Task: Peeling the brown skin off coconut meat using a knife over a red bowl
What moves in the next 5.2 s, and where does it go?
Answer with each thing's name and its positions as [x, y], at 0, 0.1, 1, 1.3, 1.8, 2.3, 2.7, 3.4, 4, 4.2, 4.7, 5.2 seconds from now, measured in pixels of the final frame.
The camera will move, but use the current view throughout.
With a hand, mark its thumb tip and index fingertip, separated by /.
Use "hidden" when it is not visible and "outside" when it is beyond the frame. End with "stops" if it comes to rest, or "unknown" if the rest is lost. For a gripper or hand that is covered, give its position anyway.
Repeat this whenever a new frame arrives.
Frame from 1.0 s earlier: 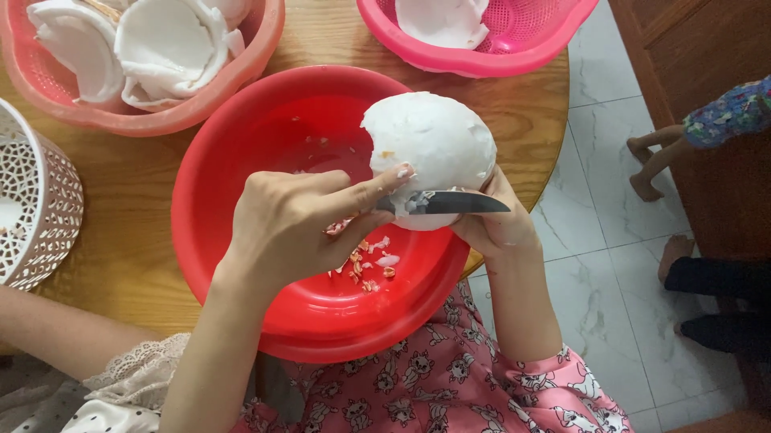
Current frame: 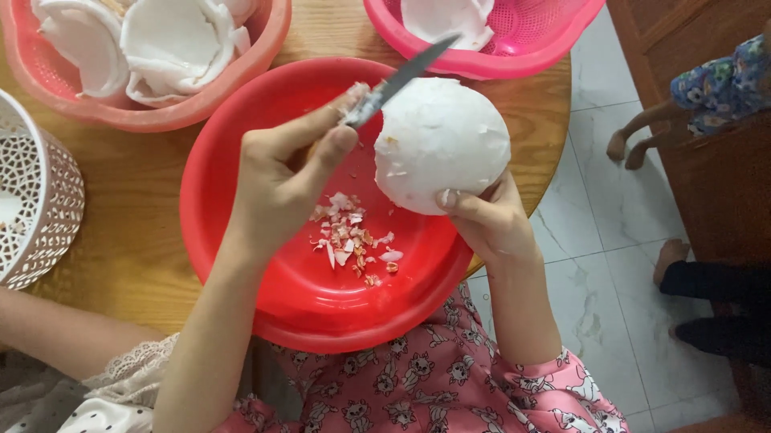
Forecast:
white piece of coconut meat: [442, 144] [442, 142] [437, 172] [420, 185] [398, 180] [421, 145] [420, 147] [422, 159] [418, 154] [412, 171] [417, 157] [410, 161]
knife with yellow handle: [379, 96] [371, 93] [325, 123] [297, 91] [340, 121] [430, 181] [437, 187] [430, 170] [432, 184] [434, 161] [435, 185] [434, 173]
left hand: [349, 136]/[352, 94] [346, 131]/[345, 82] [382, 198]/[374, 107] [370, 182]/[375, 141] [378, 161]/[366, 100] [395, 182]/[414, 134] [394, 191]/[424, 160] [389, 179]/[397, 122] [396, 185]/[411, 136] [392, 174]/[403, 128] [398, 188]/[402, 126] [389, 179]/[395, 127]
right hand: [441, 196]/[444, 135] [442, 197]/[447, 135] [445, 226]/[439, 144] [442, 241]/[423, 165] [405, 225]/[404, 211] [423, 193]/[421, 169] [423, 200]/[417, 186] [416, 210]/[415, 191] [416, 207]/[417, 188] [412, 218]/[409, 188] [420, 209]/[420, 191] [415, 216]/[413, 198]

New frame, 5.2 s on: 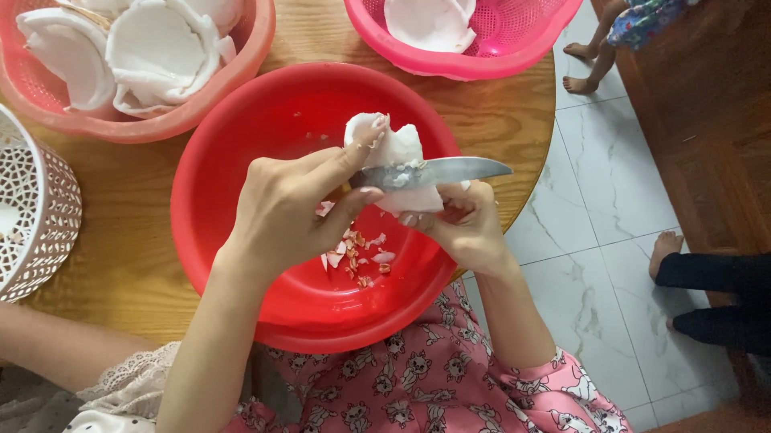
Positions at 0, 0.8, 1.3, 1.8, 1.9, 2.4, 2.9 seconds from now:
knife with yellow handle: [417, 173] [401, 138] [402, 141] [408, 163] [409, 163] [407, 165] [370, 122]
left hand: [373, 182]/[376, 130] [354, 167]/[340, 90] [359, 164]/[357, 100] [367, 174]/[368, 111] [368, 175]/[372, 115] [367, 179]/[373, 118] [362, 152]/[361, 156]
right hand: [402, 216]/[400, 199] [409, 206]/[405, 169] [402, 223]/[399, 189] [409, 207]/[409, 183] [409, 212]/[416, 192] [407, 213]/[410, 188] [401, 210]/[400, 161]

